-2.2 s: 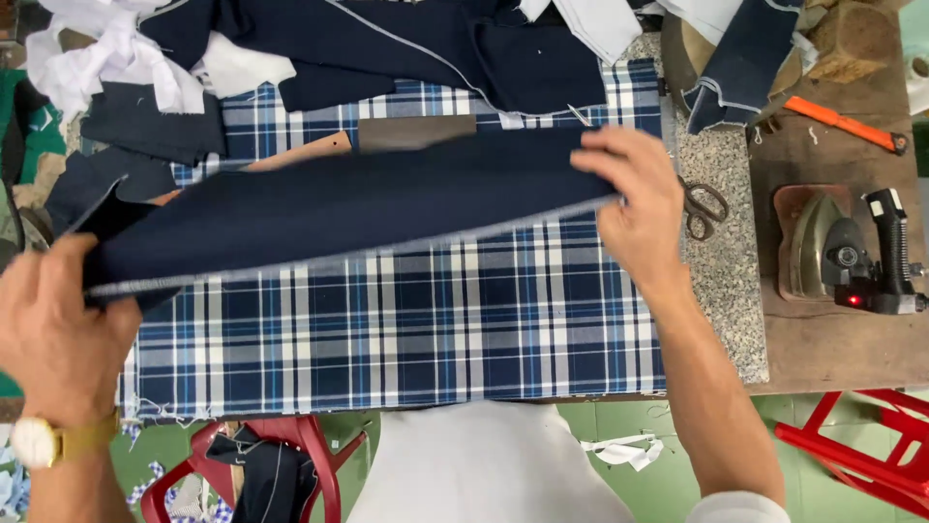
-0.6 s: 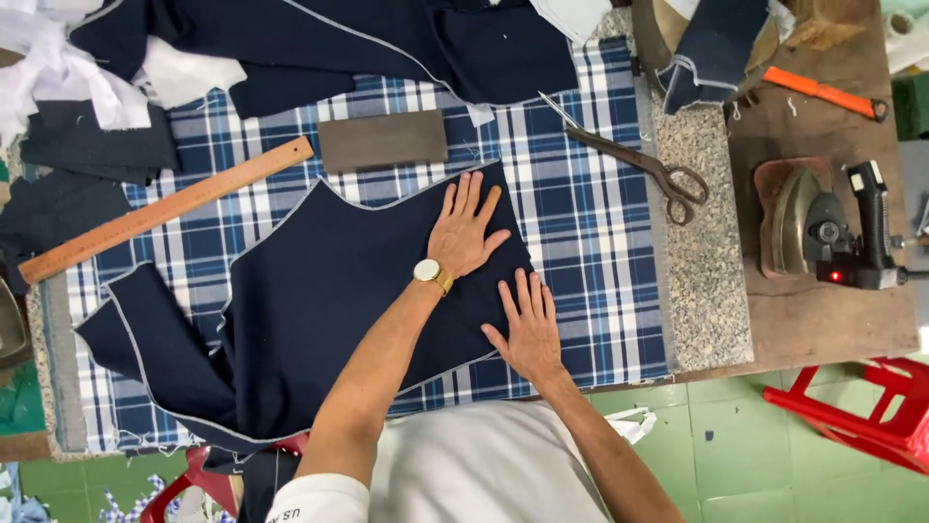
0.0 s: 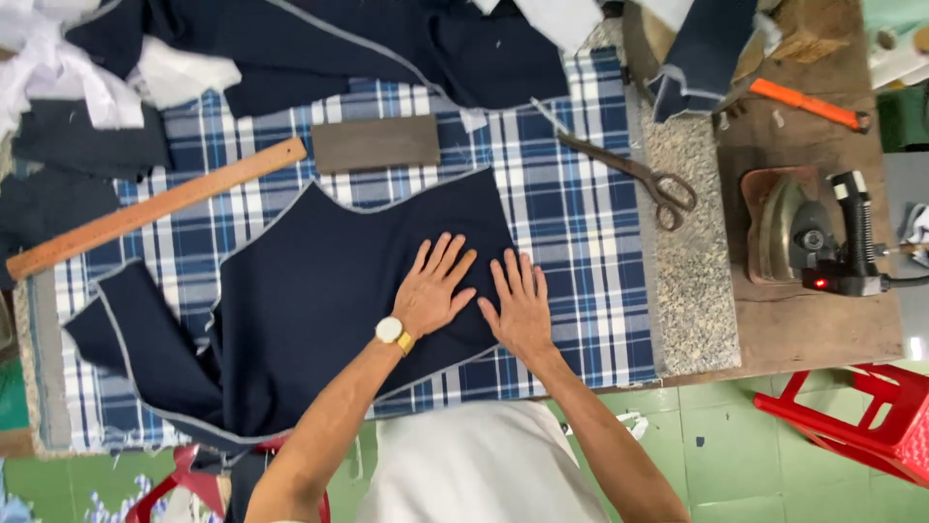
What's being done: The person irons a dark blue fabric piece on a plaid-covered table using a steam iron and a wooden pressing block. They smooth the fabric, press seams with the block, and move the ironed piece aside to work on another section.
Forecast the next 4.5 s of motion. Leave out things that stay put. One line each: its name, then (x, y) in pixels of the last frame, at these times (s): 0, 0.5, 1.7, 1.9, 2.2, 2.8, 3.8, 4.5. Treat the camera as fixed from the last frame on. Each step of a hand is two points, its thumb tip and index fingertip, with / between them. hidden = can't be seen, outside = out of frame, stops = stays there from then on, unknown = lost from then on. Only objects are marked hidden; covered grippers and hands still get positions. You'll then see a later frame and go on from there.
large navy trouser panel with white stitched edges: (341, 291) (350, 294) (350, 294) (350, 294) (350, 294) (350, 294) (346, 299) (325, 300)
small folded navy fabric piece: (704, 55) (704, 55) (704, 55) (710, 41) (710, 37) outside (603, 68) (603, 68)
oval tan tailor's pressing ham: (671, 41) (671, 41) (671, 41) (671, 41) (671, 41) (671, 41) (715, 37) (628, 270)
left hand: (477, 292)/(476, 251) (422, 299)/(405, 264) (497, 317)/(487, 294) (498, 319)/(487, 296) (497, 317)/(487, 294) (496, 319)/(486, 296) (527, 332)/(508, 315) (460, 269)/(457, 266)
right hand: (479, 301)/(492, 262) (530, 311)/(548, 279) (729, 68)/(740, 68) (707, 51)/(756, 51) (697, 52)/(721, 58) (636, 4)/outside (748, 44)/(754, 55) (690, 253)/(717, 242)

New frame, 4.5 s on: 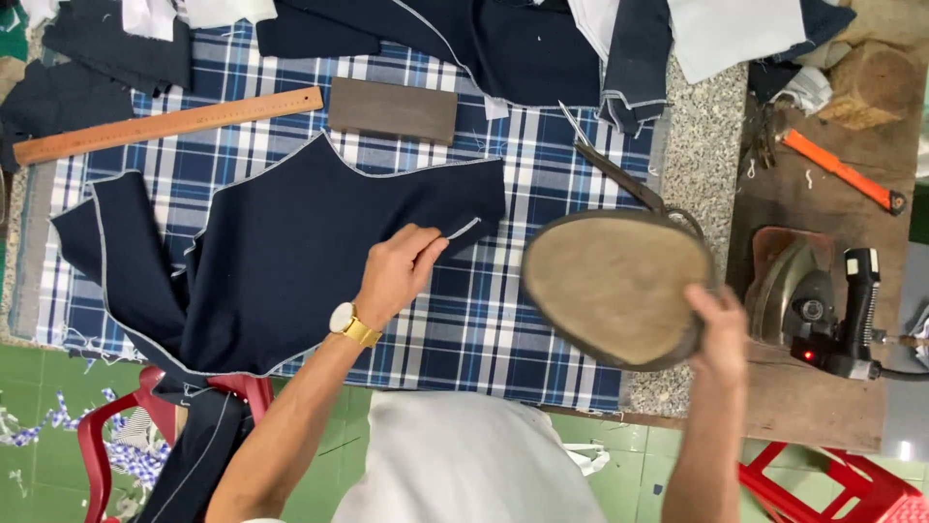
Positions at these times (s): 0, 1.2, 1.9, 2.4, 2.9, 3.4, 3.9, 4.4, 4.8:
large navy trouser panel with white stitched edges: (305, 247) (335, 261) (339, 258) (335, 253) (340, 262) (334, 259) stops
oval tan tailor's pressing ham: (617, 288) (534, 260) stops
steam iron with black handle: (816, 309) (816, 309) (816, 309) (816, 309) (816, 309) (816, 309) (816, 309) (819, 316) (755, 380)
left hand: (445, 246)/(444, 242) (491, 322)/(488, 278) (475, 314)/(468, 266) (492, 311)/(506, 249) (494, 310)/(501, 240) (507, 318)/(527, 249) (420, 294)/(391, 234) (327, 316)/(291, 283) (294, 290)/(265, 258)
right hand: (685, 285)/(716, 282) (525, 207)/(539, 182) (469, 319)/(494, 273) (477, 315)/(504, 274) (484, 321)/(519, 278) (492, 331)/(519, 289) (800, 300)/(871, 277) (844, 286)/(857, 293) (753, 347)/(774, 343)

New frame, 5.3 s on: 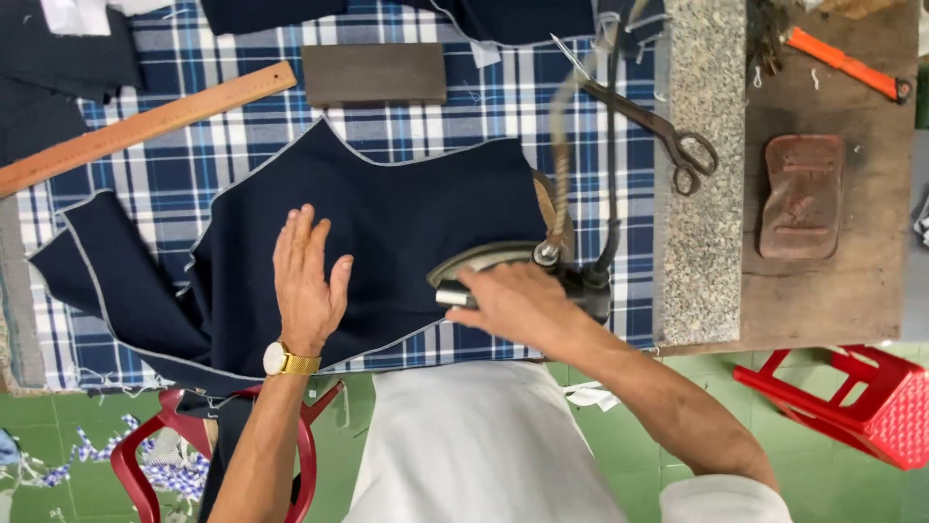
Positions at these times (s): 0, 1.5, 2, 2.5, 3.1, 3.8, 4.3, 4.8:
steam iron with black handle: (515, 279) (656, 269) (597, 211) (546, 200) (632, 201) (538, 256) (568, 221) (765, 247)
dark rectangular wooden pressing block: (373, 74) (373, 74) (373, 74) (373, 74) (387, 78) (281, 102) (401, 257) (516, 233)
left hand: (352, 254)/(327, 220) (522, 254)/(505, 187) (521, 263)/(499, 182) (449, 250)/(406, 176) (377, 115)/(377, 57) (292, 133)/(273, 72) (393, 294)/(396, 251) (511, 264)/(522, 228)
right hand: (454, 314)/(469, 280) (613, 287)/(628, 268) (548, 255)/(565, 245) (491, 238)/(510, 228) (576, 203)/(601, 201) (474, 284)/(497, 261) (503, 225)/(528, 214) (712, 216)/(742, 242)

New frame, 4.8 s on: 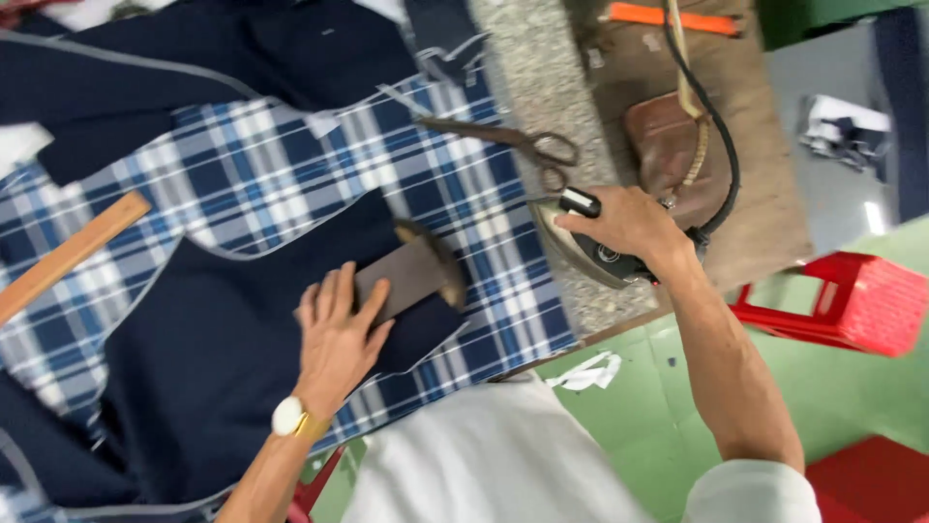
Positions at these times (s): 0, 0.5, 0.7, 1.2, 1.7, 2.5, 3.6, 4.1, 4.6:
steam iron with black handle: (602, 235) (713, 160) (707, 148) stops
dark rectangular wooden pressing block: (389, 285) (396, 279) (396, 282) (397, 279) (396, 279) (387, 285) (49, 232) (34, 245) (34, 245)
left hand: (390, 317)/(386, 281) (390, 320)/(388, 281) (390, 320)/(388, 280) (391, 318)/(389, 279) (389, 319)/(387, 278) (392, 317)/(388, 278) (85, 262)/(50, 226) (352, 316)/(329, 275) (372, 324)/(344, 276)
right hand: (556, 215)/(596, 229) (703, 111)/(727, 154) (699, 94)/(717, 126) (719, 120)/(742, 96) (688, 155)/(752, 128) (686, 129)/(761, 104) (457, 323)/(477, 291) (356, 332)/(356, 279) (420, 270)/(411, 259)

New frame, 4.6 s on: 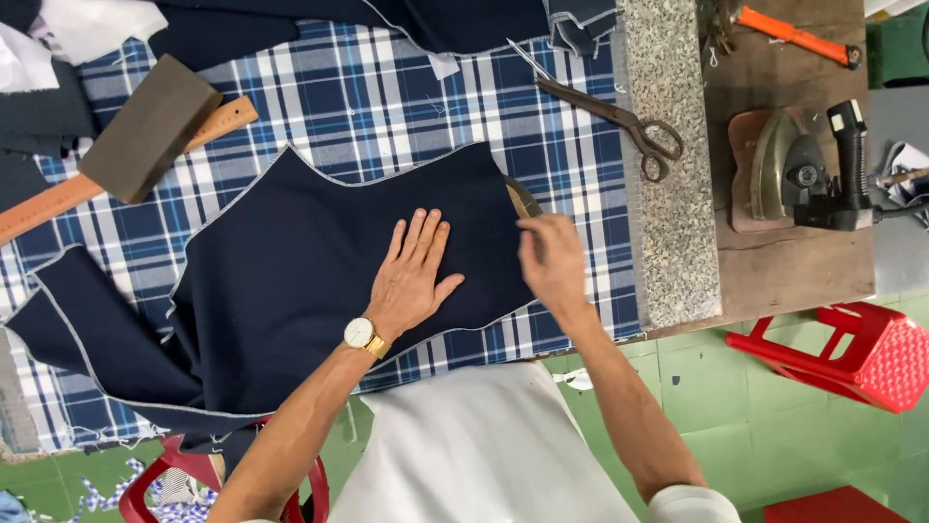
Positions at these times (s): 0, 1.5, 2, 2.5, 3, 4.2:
large navy trouser panel with white stitched edges: (316, 269) (316, 269) (316, 269) (316, 269) (316, 269) (297, 270)
oval tan tailor's pressing ham: (521, 199) (521, 199) (521, 199) (525, 226) (604, 232) (626, 229)
left hand: (467, 277)/(450, 224) (471, 291)/(449, 230) (417, 286)/(380, 245) (336, 297)/(292, 276) (303, 311)/(264, 281) (439, 232)/(436, 205)
right hand: (524, 233)/(520, 221) (485, 226)/(507, 185) (600, 215)/(599, 204) (531, 230)/(535, 230) (684, 225)/(677, 238) (436, 325)/(424, 313)

